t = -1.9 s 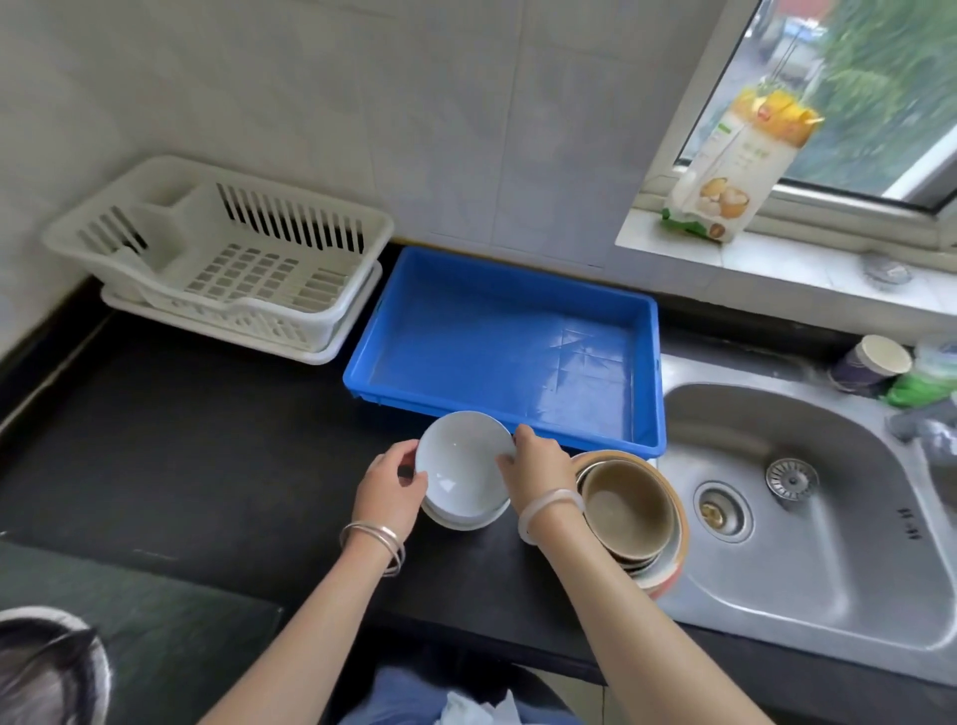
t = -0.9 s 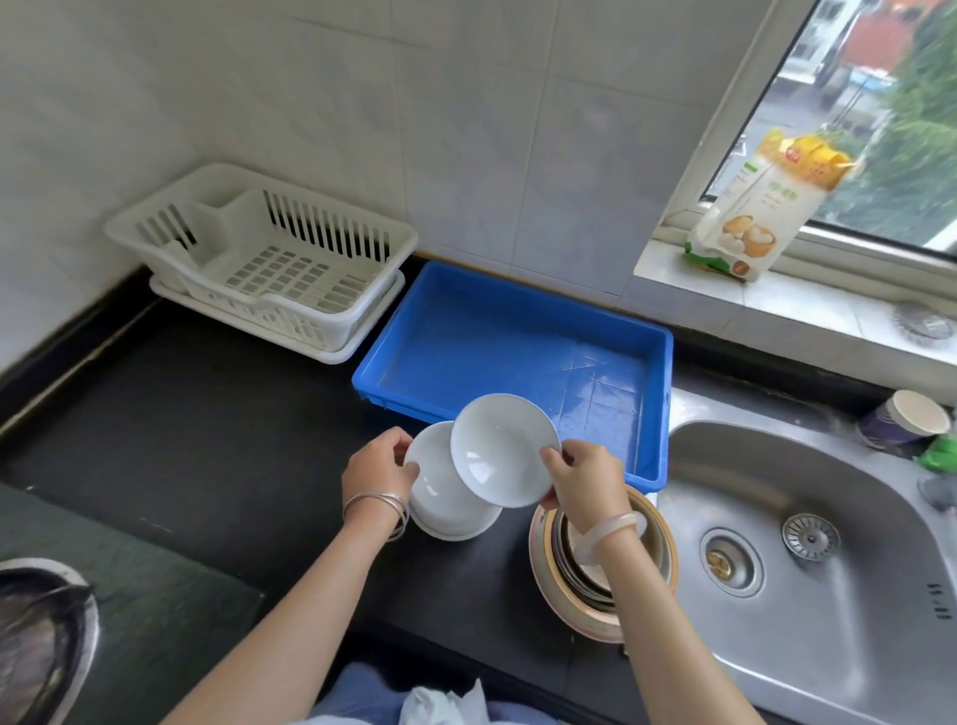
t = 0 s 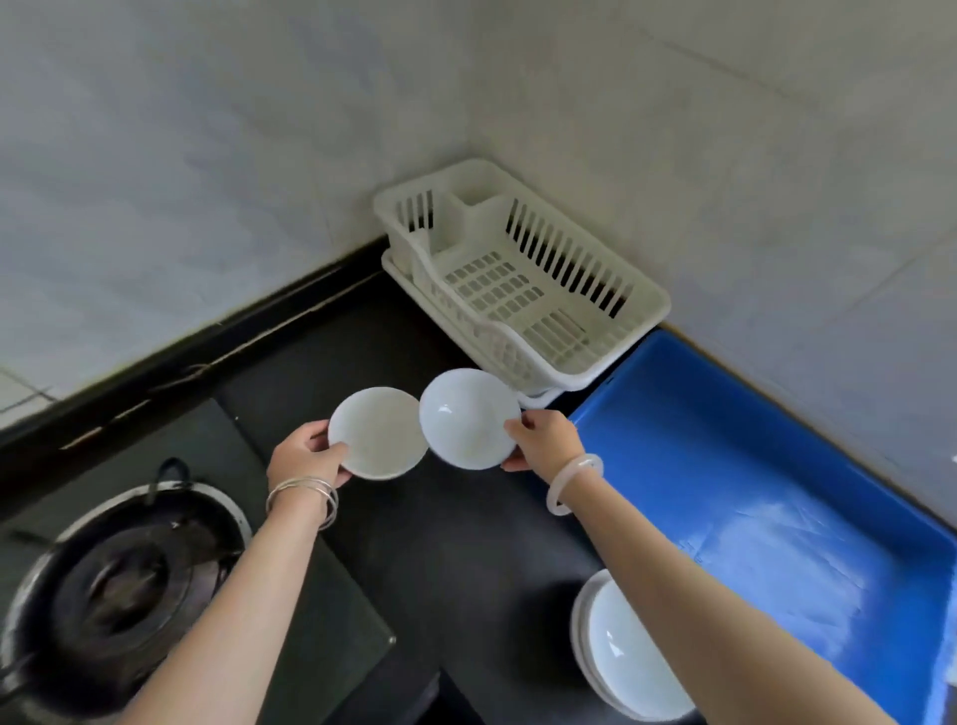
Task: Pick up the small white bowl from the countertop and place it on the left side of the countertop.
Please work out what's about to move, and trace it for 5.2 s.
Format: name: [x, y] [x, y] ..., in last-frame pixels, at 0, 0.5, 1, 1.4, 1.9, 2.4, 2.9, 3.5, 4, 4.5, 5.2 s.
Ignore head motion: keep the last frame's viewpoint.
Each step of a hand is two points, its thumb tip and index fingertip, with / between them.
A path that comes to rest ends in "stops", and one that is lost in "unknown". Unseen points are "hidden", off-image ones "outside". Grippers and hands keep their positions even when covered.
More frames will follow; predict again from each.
small white bowl: [470, 419] [407, 346] [391, 336] [381, 320] [363, 294] stops
small white bowl: [378, 433] [318, 376] [311, 363] [306, 349] [293, 326] stops
small white bowl: [636, 650] [636, 650] [636, 650] [636, 650] [636, 650] [636, 650] [636, 650] [636, 650] [626, 613] [694, 620] [629, 511]
small white bowl: hidden hidden hidden hidden hidden hidden hidden hidden hidden [637, 651] [536, 522]
left hand: [343, 449]/[336, 423] [293, 398]/[275, 382] [291, 387]/[272, 377] [303, 374]/[283, 371] [295, 351]/[276, 350] [293, 351]/[277, 348] [361, 405]/[358, 395] [602, 588]/[602, 566] [590, 586]/[599, 576] [597, 590]/[602, 589] [482, 502]/[491, 488]
right hand: [510, 424]/[503, 435] [437, 356]/[438, 357] [413, 351]/[416, 353] [399, 345]/[413, 328] [380, 317]/[390, 304] [380, 307]/[390, 301] [431, 336]/[417, 338] [677, 607]/[669, 589] [717, 632]/[718, 626] [790, 647]/[794, 651] [698, 525]/[690, 520]

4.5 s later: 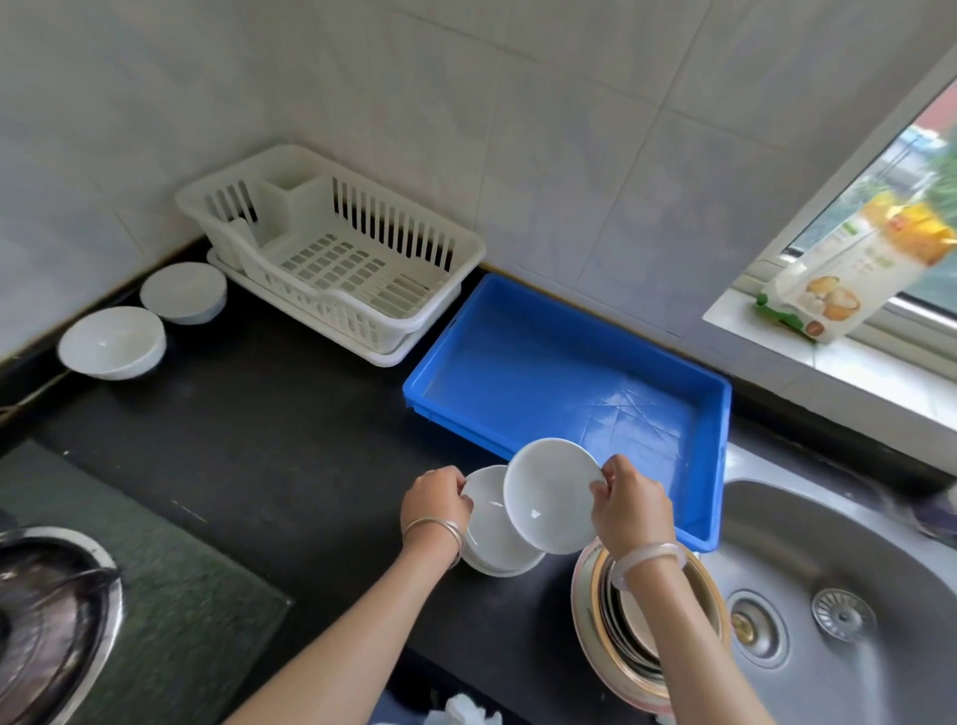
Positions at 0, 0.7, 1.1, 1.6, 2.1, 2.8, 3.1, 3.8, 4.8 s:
small white bowl: [555, 495] [481, 422] [359, 397] [320, 382] [313, 380] [258, 333] [250, 326] [242, 325] [242, 325]
small white bowl: [493, 519] [388, 443] [254, 437] [213, 418] [211, 416] [180, 384] stops
left hand: [463, 490]/[467, 489] [340, 444]/[347, 431] [206, 459]/[209, 444] [176, 446]/[174, 436] [192, 448]/[184, 447] [169, 414]/[155, 412] [166, 413]/[155, 410] [280, 431]/[284, 423] [453, 521]/[450, 496]
right hand: [601, 475]/[605, 478] [516, 405]/[512, 403] [382, 384]/[378, 378] [342, 377]/[342, 369] [322, 387]/[333, 375] [275, 347]/[286, 335] [268, 341]/[280, 330] [336, 361]/[324, 366] [540, 497]/[549, 488]

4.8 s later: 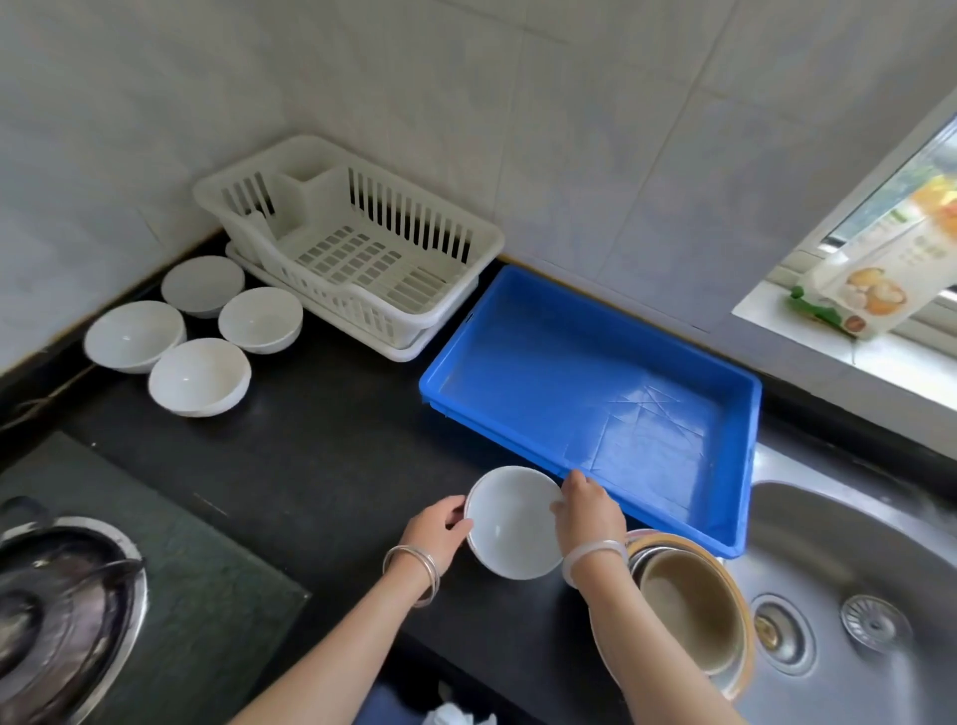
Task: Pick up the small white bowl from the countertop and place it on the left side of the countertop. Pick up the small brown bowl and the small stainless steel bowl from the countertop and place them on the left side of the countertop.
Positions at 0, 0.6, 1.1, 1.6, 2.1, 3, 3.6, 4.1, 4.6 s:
small white bowl: [516, 520] [550, 489] [482, 452] [413, 447] [405, 435] [331, 358] stops
larger white bowl: hidden [505, 530] [377, 489] [299, 492] [299, 481] [258, 424] stops
left hand: [469, 520]/[465, 494] [469, 526]/[467, 493] [335, 511]/[329, 486] [267, 530]/[257, 510] [275, 523]/[260, 501] [237, 461]/[222, 447] [249, 469]/[248, 466] [515, 509]/[520, 497] [653, 591]/[658, 555]
right hand: [558, 497]/[567, 489] [598, 483]/[595, 470] [522, 459]/[518, 440] [443, 453]/[451, 435] [432, 444]/[439, 431] [358, 378]/[365, 366] [374, 376]/[374, 372] [585, 471]/[574, 471] [727, 618]/[727, 608]

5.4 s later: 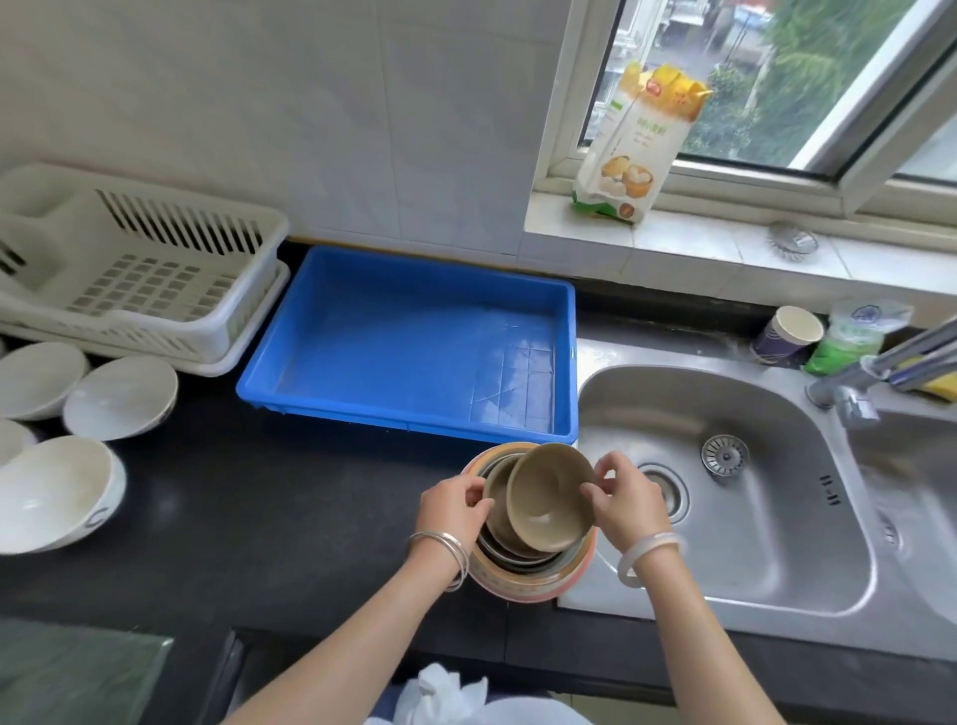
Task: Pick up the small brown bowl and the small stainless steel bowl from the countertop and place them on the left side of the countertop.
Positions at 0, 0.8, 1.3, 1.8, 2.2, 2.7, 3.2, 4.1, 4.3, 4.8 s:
small brown bowl: [552, 498] [461, 433] [299, 450] [219, 442] [200, 435] stops
small brown bowl: [505, 511] [397, 470] [223, 520] [153, 530] stops
small stainless steel bowl: hidden [505, 492] [505, 492] [505, 492] [505, 492] [505, 492] [505, 492] [549, 494] [570, 490] [579, 494]
left hand: [491, 494]/[492, 480] [361, 472]/[362, 463] [184, 551]/[180, 541] [125, 572]/[116, 560] [115, 569]/[105, 562] [92, 569]/[85, 557] [287, 484]/[287, 459] [483, 486]/[484, 463] [491, 490]/[486, 465] [482, 475]/[480, 480]
right hand: [587, 487]/[596, 485] [503, 429]/[496, 423] [338, 437]/[331, 433] [259, 427]/[258, 420] [238, 428]/[247, 414] [234, 430]/[242, 425] [445, 444]/[435, 442] [599, 495]/[603, 494] [619, 492]/[624, 493] [627, 503]/[622, 490]

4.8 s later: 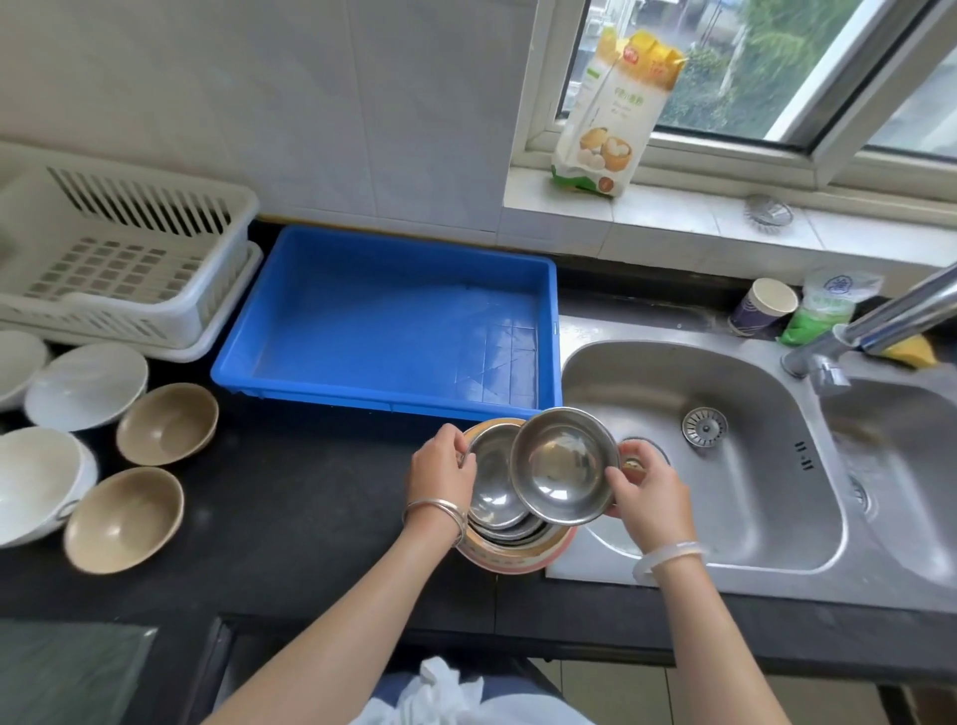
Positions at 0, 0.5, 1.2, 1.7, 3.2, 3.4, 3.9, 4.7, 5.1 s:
small stainless steel bowl: [564, 465] [488, 434] [277, 449] [255, 445] stops
small stainless steel bowl: [495, 478] [398, 461] [226, 546] [226, 551] [218, 554] stops
small stainless steel bowl: hidden [500, 485] [500, 485] [500, 485] [500, 485] [500, 485] [504, 483] [508, 477] [495, 458]
left hand: [467, 451]/[465, 456] [357, 448]/[353, 452] [181, 563]/[170, 568] [172, 567]/[165, 571] [452, 466]/[435, 445] [477, 479]/[461, 454] [454, 457]/[456, 443] [459, 449]/[457, 442] [448, 438]/[442, 453]
right hand: [611, 472]/[606, 460] [537, 431]/[532, 419] [331, 440]/[327, 428] [303, 438]/[305, 427] [553, 480]/[564, 464] [558, 486]/[569, 474] [558, 486]/[566, 478] [563, 487]/[564, 474] [567, 486]/[574, 479]

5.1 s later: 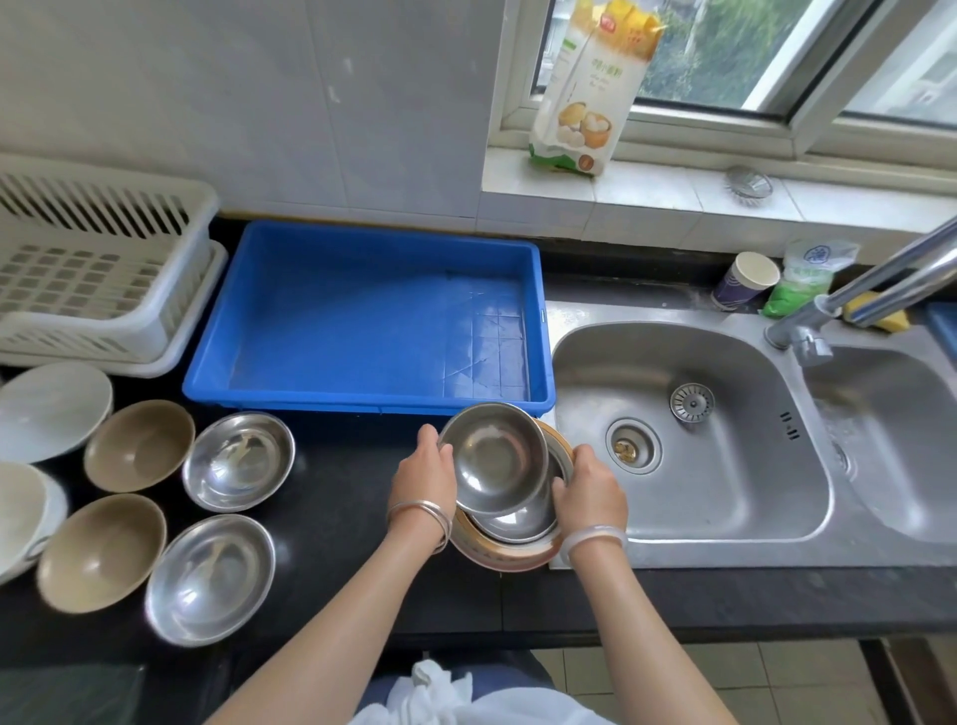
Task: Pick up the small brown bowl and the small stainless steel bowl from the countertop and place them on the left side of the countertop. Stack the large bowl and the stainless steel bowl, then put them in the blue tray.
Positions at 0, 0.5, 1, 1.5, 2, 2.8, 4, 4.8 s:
small stainless steel bowl: [493, 457] [445, 441] [354, 497] [329, 583] [326, 585] [325, 578] stops
small stainless steel bowl: [523, 511] [524, 478] [464, 431] [351, 454] [341, 464] stops
large orange-rimmed bowl stack: [511, 504] [511, 504] [511, 504] [511, 504] [511, 504] [511, 504] [506, 492] [470, 500]
left hand: [443, 440]/[438, 456] [392, 436]/[396, 451] [301, 500]/[309, 513] [286, 587]/[286, 613] [288, 582]/[280, 602] [271, 585]/[274, 550] [450, 490]/[444, 469] [410, 482]/[413, 474]
right hand: [566, 478]/[573, 470] [577, 454]/[577, 463] [523, 419]/[517, 437] [417, 436]/[414, 453] [401, 447]/[402, 458] [401, 456]/[392, 445] [570, 476]/[559, 469] [533, 496]/[532, 499]

